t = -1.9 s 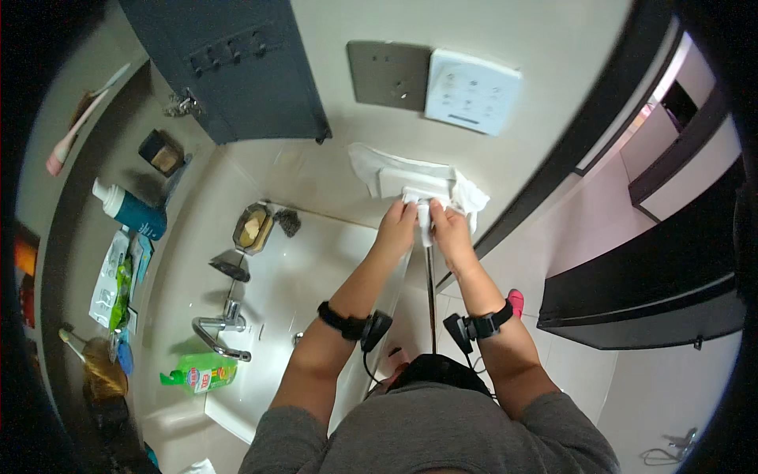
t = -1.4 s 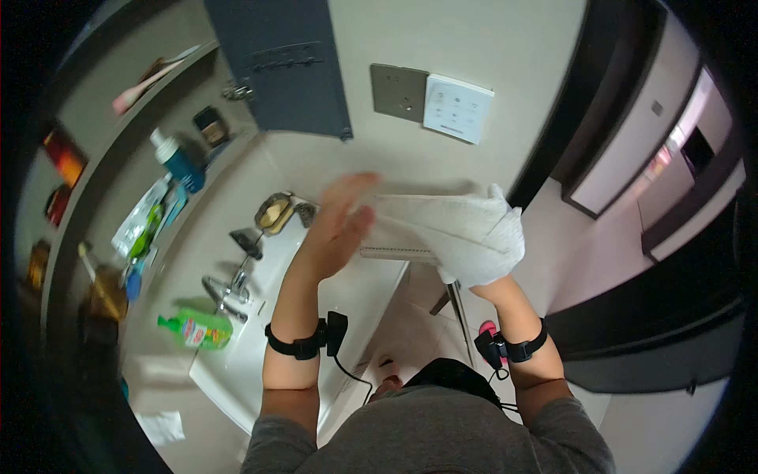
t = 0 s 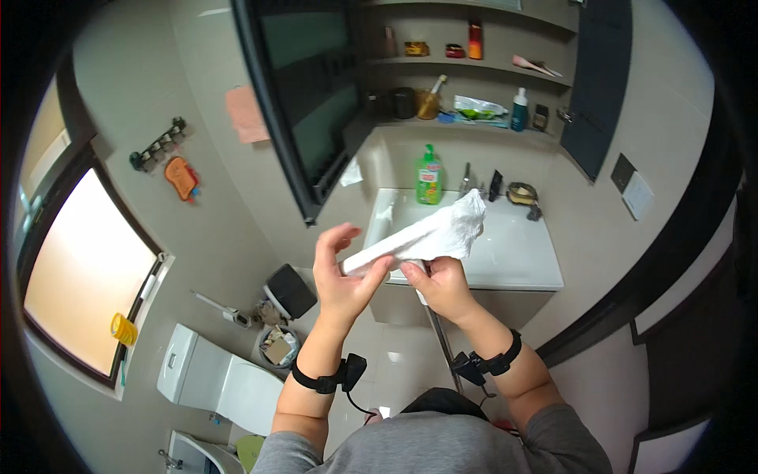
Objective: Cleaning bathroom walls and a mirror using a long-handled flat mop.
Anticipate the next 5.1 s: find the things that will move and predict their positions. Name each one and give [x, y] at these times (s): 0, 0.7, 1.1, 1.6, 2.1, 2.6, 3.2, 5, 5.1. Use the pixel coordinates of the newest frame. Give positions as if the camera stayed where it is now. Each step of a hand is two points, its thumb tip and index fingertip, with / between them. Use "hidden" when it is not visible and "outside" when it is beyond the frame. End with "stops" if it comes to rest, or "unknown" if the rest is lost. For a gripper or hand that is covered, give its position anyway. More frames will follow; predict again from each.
long-handled flat mop with white cloth: [420, 255] [236, 272] [227, 236] [221, 232] [220, 209] [191, 155] [251, 107] [305, 164] [314, 171]
left hand: [386, 257]/[345, 226] [276, 340]/[279, 331] [248, 318]/[255, 317] [253, 304]/[258, 304] [252, 292]/[259, 292] [200, 199]/[214, 198] [270, 296]/[278, 295] [300, 305]/[304, 317] [304, 316]/[306, 328]
right hand: [404, 265]/[400, 248] [196, 241]/[200, 234] [229, 271]/[229, 251] [311, 224]/[319, 220] [297, 285]/[298, 272] [295, 318]/[295, 315] [230, 175]/[236, 184] [301, 343]/[295, 353] [306, 352]/[301, 362]

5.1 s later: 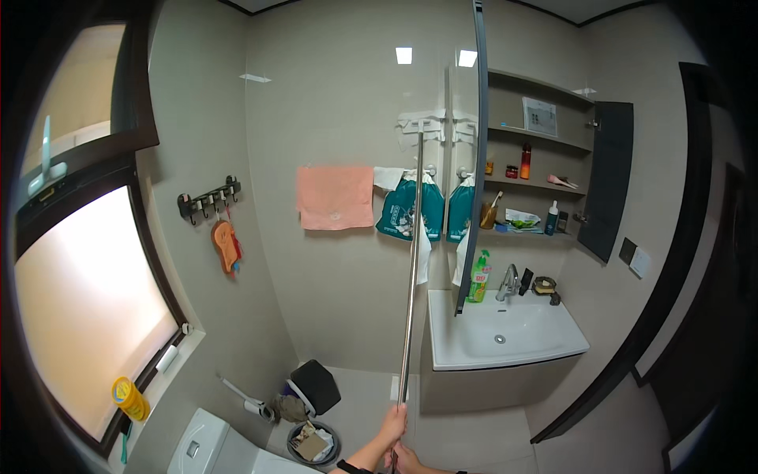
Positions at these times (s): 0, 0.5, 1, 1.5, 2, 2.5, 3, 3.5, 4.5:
long-handled flat mop with white cloth: [413, 267] [415, 245] [422, 194] [423, 229] [425, 239] [412, 178] [419, 214] [433, 215] [428, 231]
left hand: [404, 401]/[405, 413] [404, 375]/[405, 388] [421, 247]/[424, 264] [424, 345]/[425, 358] [426, 381]/[429, 393] [415, 229]/[418, 244] [421, 329]/[420, 342] [443, 328]/[442, 333] [440, 349]/[439, 354]
right hand: [397, 438]/[388, 449] [397, 414]/[389, 425] [415, 297]/[406, 314] [419, 386]/[411, 400] [424, 420]/[418, 434] [412, 279]/[405, 297] [415, 370]/[407, 384] [433, 383]/[430, 392] [439, 409]/[430, 420]

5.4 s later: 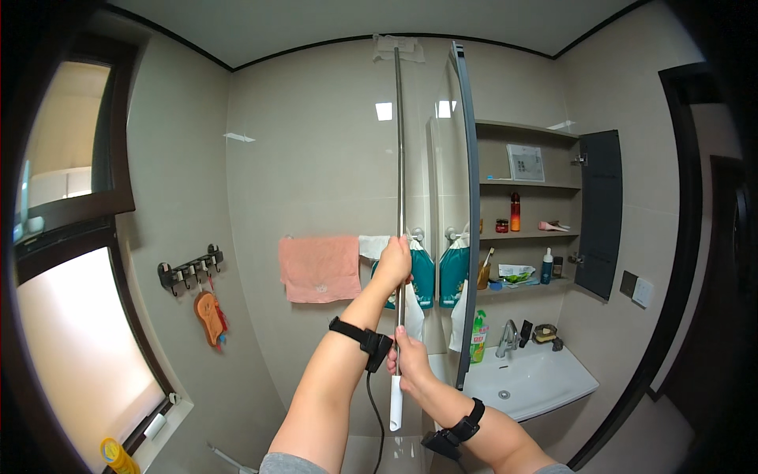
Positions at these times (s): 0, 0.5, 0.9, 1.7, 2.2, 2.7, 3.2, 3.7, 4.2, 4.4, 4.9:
long-handled flat mop with white cloth: [400, 213] [412, 224] [419, 283] [426, 340] [427, 341] [400, 274] [375, 200] [375, 185] [400, 275] [416, 310] [435, 353]
left hand: [406, 233]/[404, 246] [420, 260]/[407, 234] [428, 357]/[415, 335] [454, 448]/[436, 430] [457, 449]/[439, 434] [414, 342]/[396, 317] [382, 229]/[367, 205] [382, 210]/[369, 188] [420, 337]/[403, 316] [437, 369]/[419, 347] [468, 427]/[447, 409]
right hand: [400, 324]/[391, 338] [415, 367]/[405, 381] [429, 447]/[421, 459] outside outside [419, 436]/[413, 448] [380, 334]/[373, 347] [383, 336]/[375, 349] [438, 455]/[433, 465] outside outside

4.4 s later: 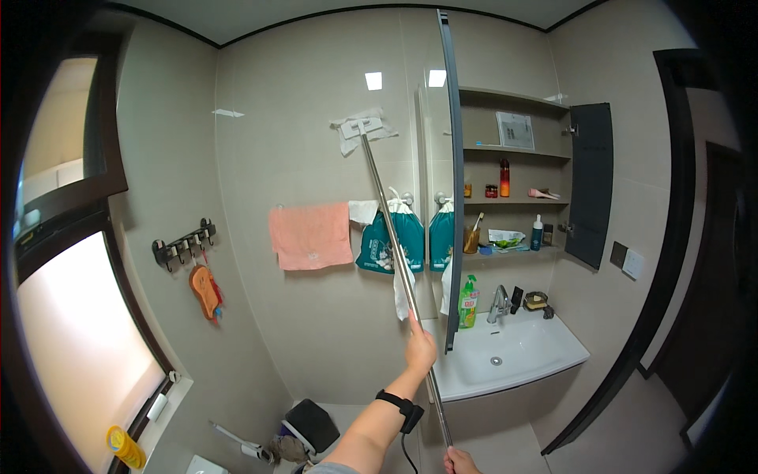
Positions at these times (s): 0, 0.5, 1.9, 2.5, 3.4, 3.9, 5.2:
long-handled flat mop with white cloth: [404, 273] [424, 316] [343, 170] [348, 160] [407, 296] [387, 276] [332, 191]
left hand: [426, 332]/[408, 310] [459, 391]/[437, 373] [354, 192]/[337, 167] [353, 167]/[339, 143] [451, 378]/[428, 360] [426, 346]/[401, 325] [339, 192]/[323, 176]
right hand: [451, 448]/[445, 456] outside [371, 326]/[366, 338] [367, 297]/[361, 310] outside [464, 454]/[462, 464] [375, 322]/[372, 333]

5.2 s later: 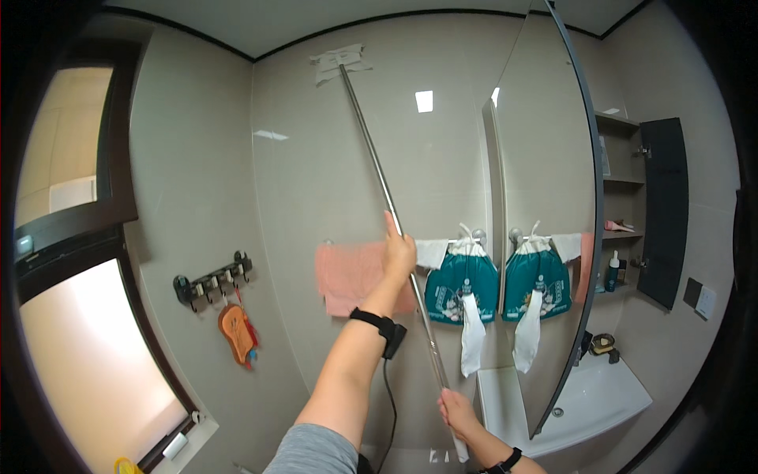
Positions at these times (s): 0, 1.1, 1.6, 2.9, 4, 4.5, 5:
long-handled flat mop with white cloth: [398, 231] [467, 390] [421, 365] [425, 377] [441, 371] [425, 361] [451, 381]
left hand: [405, 232]/[385, 211] [504, 434]/[474, 416] [449, 390]/[415, 371] [464, 411]/[442, 397] [455, 369]/[461, 376] [430, 347]/[410, 341] [463, 382]/[436, 370]
right hand: [444, 389]/[439, 401] outside outside outside outside outside outside

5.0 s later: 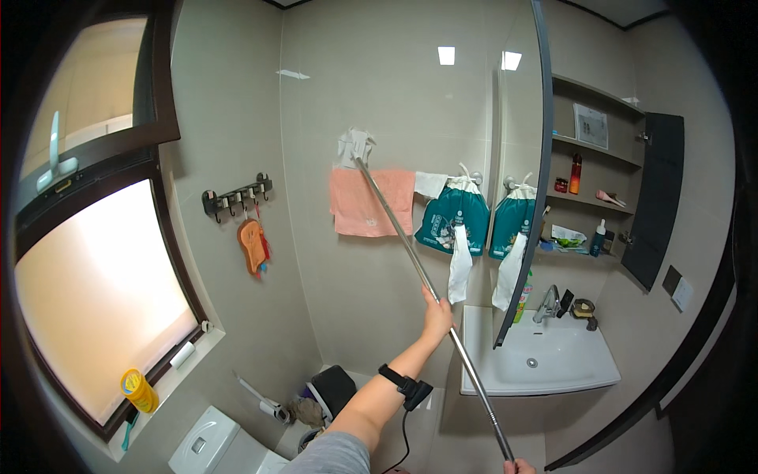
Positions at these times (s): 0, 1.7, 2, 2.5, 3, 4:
long-handled flat mop with white cloth: [432, 290] [387, 213] [387, 196] [391, 202] [388, 210] [369, 152]
left hand: [443, 297]/[422, 283] [402, 245]/[384, 225] [401, 235]/[391, 216] [397, 214]/[402, 211] [395, 223]/[398, 222] [368, 126]/[356, 119]
right hand: [508, 464]/[509, 465] [434, 400]/[433, 401] [433, 411]/[431, 416] [442, 392]/[446, 389] [427, 392]/[428, 389] [404, 282]/[398, 289]

